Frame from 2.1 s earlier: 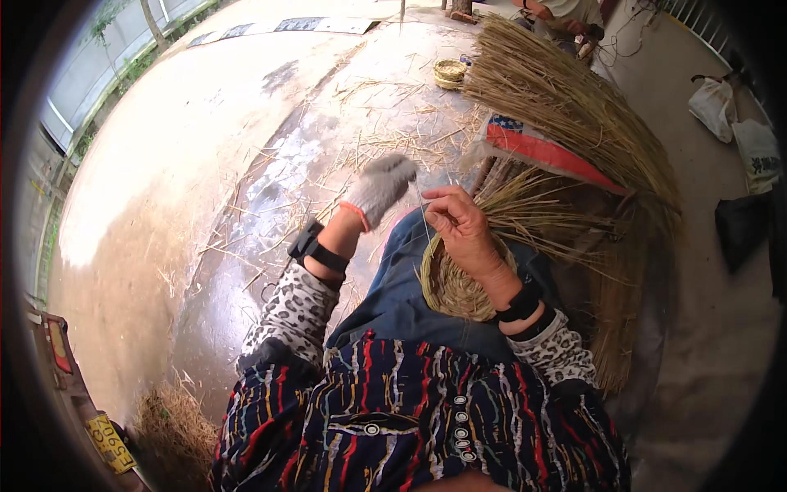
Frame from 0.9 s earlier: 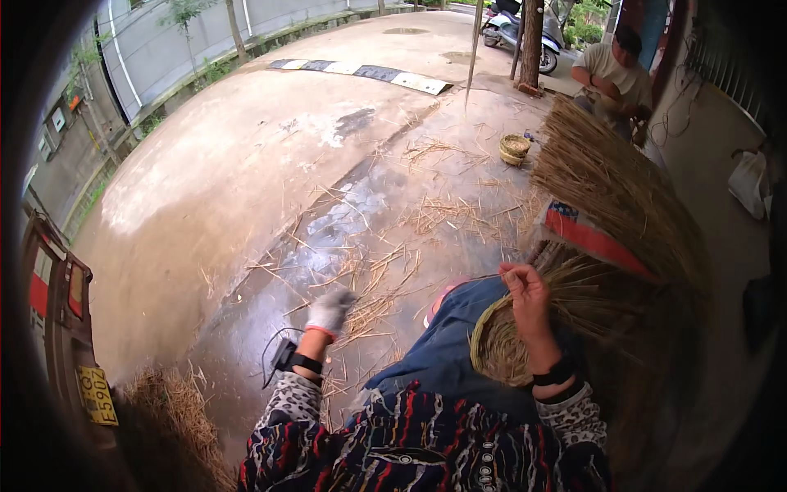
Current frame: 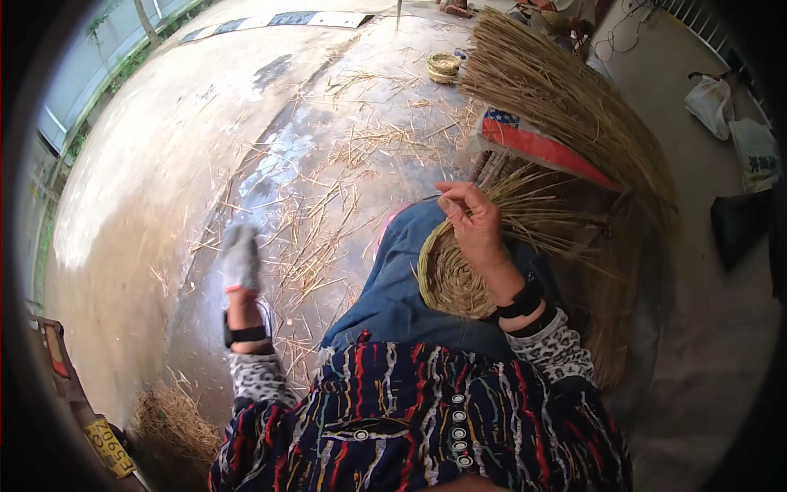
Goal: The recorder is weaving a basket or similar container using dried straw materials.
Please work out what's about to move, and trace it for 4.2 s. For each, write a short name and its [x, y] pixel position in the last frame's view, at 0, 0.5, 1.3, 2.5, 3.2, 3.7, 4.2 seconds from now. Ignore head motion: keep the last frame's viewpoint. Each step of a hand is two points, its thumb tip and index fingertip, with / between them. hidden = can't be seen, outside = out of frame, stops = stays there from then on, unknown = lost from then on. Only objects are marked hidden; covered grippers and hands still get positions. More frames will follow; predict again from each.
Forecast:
coiled straw basket: [461, 271] [461, 271] [461, 271] [473, 276] [479, 281] [475, 281] [488, 276]
metal needle with thread: hidden hidden [405, 216] [350, 185] [425, 215] [472, 235] hidden
left hand: [250, 228]/[254, 231] [322, 235]/[320, 216] [358, 183]/[362, 193] [371, 190]/[364, 212] [476, 247]/[473, 238] [468, 249]/[459, 235] [393, 233]/[412, 222]
right hand: [441, 200]/[442, 195] [430, 206]/[434, 204] [417, 218]/[422, 213] [497, 248]/[511, 247] [507, 248]/[514, 250] [504, 250]/[515, 253] [518, 244]/[527, 248]

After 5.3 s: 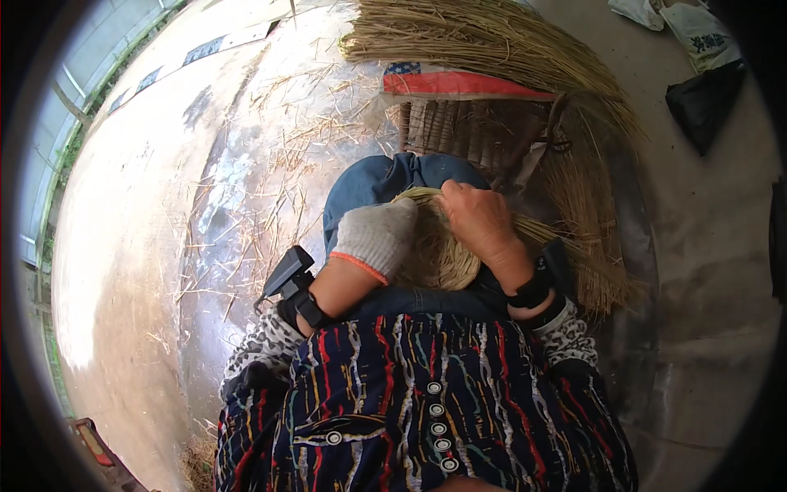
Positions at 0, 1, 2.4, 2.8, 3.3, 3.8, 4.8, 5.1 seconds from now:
coiled straw basket: [437, 241] [427, 246] [421, 244] [420, 243] [624, 200] [602, 182] [454, 246] [453, 249]
metal needle with thread: hidden [451, 169] hidden [377, 116] hidden hidden [389, 87] [324, 84]
left hand: [400, 222]/[398, 217] [367, 205]/[373, 175] [375, 154]/[373, 143] [366, 82]/[377, 94] [220, 202]/[225, 194] [273, 155]/[275, 136] [380, 85]/[394, 90] [354, 97]/[358, 111]
right hand: [440, 198]/[453, 197] [448, 207]/[469, 205] [428, 202]/[452, 198] [417, 213]/[445, 205] [617, 184]/[603, 169] [618, 152]/[559, 137] [448, 200]/[475, 198] [456, 204]/[476, 205]

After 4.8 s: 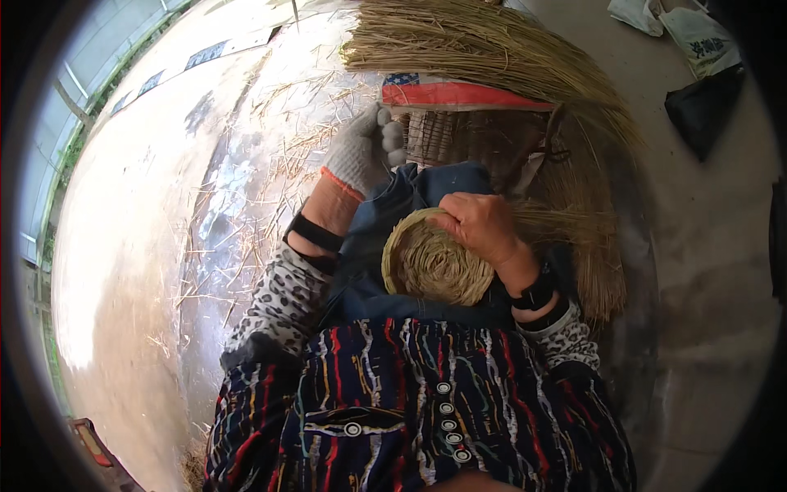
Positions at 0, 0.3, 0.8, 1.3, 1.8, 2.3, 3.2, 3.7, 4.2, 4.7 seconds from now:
coiled straw basket: [437, 257] [435, 260] [445, 262] [447, 257] [446, 237] [439, 246] [442, 258] [440, 248] [448, 247] [423, 257]
metal needle with thread: [378, 108] [317, 107] [412, 195] [439, 225] hidden hidden hidden [463, 187] [465, 184] hidden
left hand: [370, 106]/[383, 111] [346, 118]/[350, 132] [422, 229]/[416, 220] [414, 227]/[410, 220] [241, 183]/[251, 193] [406, 236]/[408, 224] [461, 208]/[463, 174] [418, 189]/[412, 197] [424, 265]/[434, 244] [434, 176]/[430, 166]
right hand: [431, 216]/[457, 213] [438, 219]/[457, 219] [444, 216]/[458, 216] [458, 222]/[471, 225] [473, 200]/[483, 204] [454, 203]/[465, 205] [447, 210]/[453, 207] [456, 213]/[472, 211] [443, 213]/[468, 207] [417, 231]/[448, 220]

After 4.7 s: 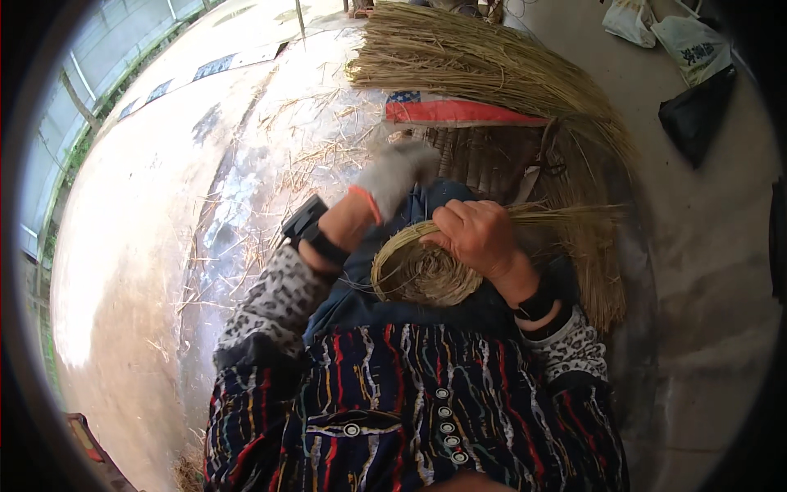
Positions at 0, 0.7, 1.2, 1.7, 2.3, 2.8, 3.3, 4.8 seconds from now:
coiled straw basket: [427, 264] [616, 222] [562, 220] [464, 258] [456, 269] [456, 264] [453, 257] [461, 267]
metal needle with thread: hidden hidden [489, 177] hidden hidden [451, 210] hidden hidden
left hand: [439, 187]/[435, 178] [181, 239]/[180, 235] [487, 202]/[495, 166] [405, 213]/[400, 211] [438, 207]/[424, 211] [443, 232]/[427, 228] [365, 175]/[371, 186] [456, 233]/[454, 217]
right hand: [422, 239]/[452, 229] [620, 215]/[596, 200] [585, 199]/[545, 169] [475, 211]/[488, 210] [457, 226]/[469, 227] [468, 230]/[479, 229] [475, 222]/[486, 224] [471, 220]/[476, 224]

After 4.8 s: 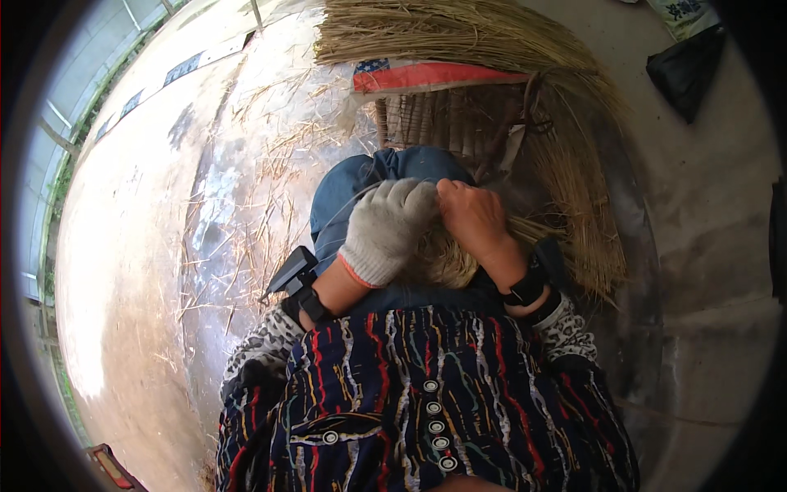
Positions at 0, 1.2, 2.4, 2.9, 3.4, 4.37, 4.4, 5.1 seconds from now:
coiled straw basket: [435, 244] [425, 244] [414, 251] [579, 177] [562, 182] [424, 256] [422, 259] [428, 246]
metal needle with thread: hidden [436, 175] hidden hidden hidden [307, 98] [297, 99] [409, 189]
left hand: [423, 212]/[420, 195] [396, 189]/[391, 199] [409, 154]/[403, 147] [246, 202]/[249, 198] [310, 168]/[312, 141] [302, 103]/[306, 120] [294, 102]/[296, 122] [410, 221]/[388, 217]
right hand: [440, 194]/[446, 198] [439, 200]/[452, 200] [405, 222]/[431, 211] [592, 173]/[573, 154] [564, 147]/[508, 142] [422, 207]/[430, 196] [421, 211]/[428, 198] [443, 203]/[453, 197]

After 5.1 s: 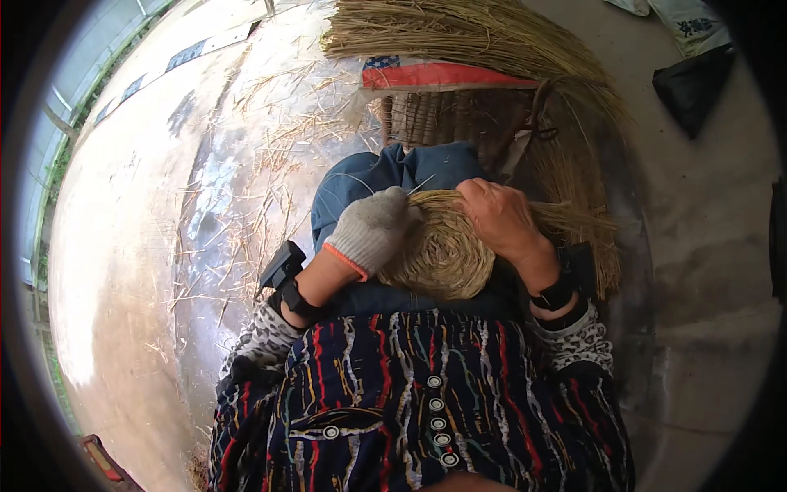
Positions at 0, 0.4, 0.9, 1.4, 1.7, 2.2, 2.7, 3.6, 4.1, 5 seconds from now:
coiled straw basket: [438, 245] [438, 241] [437, 238] [438, 240] [443, 239] [445, 241] [447, 234] [450, 234] [455, 231] [416, 244]
metal needle with thread: [421, 184] [415, 177] hidden hidden hidden hidden [480, 161] [472, 166] [472, 167] [408, 99]
left hand: [420, 218]/[397, 213] [408, 206]/[394, 205] [314, 210]/[328, 195] [397, 227]/[403, 210] [404, 224]/[405, 215] [422, 228]/[422, 200] [374, 145]/[384, 119] [431, 258]/[422, 247] [442, 252]/[455, 233] [410, 101]/[415, 114]
right hand: [456, 201]/[467, 195] [460, 199]/[474, 202] [466, 194]/[474, 197] [457, 194]/[467, 196] [462, 194]/[471, 197] [457, 196]/[465, 197] [483, 190]/[495, 194] [459, 193]/[474, 195] [455, 195]/[480, 191] [421, 200]/[449, 186]

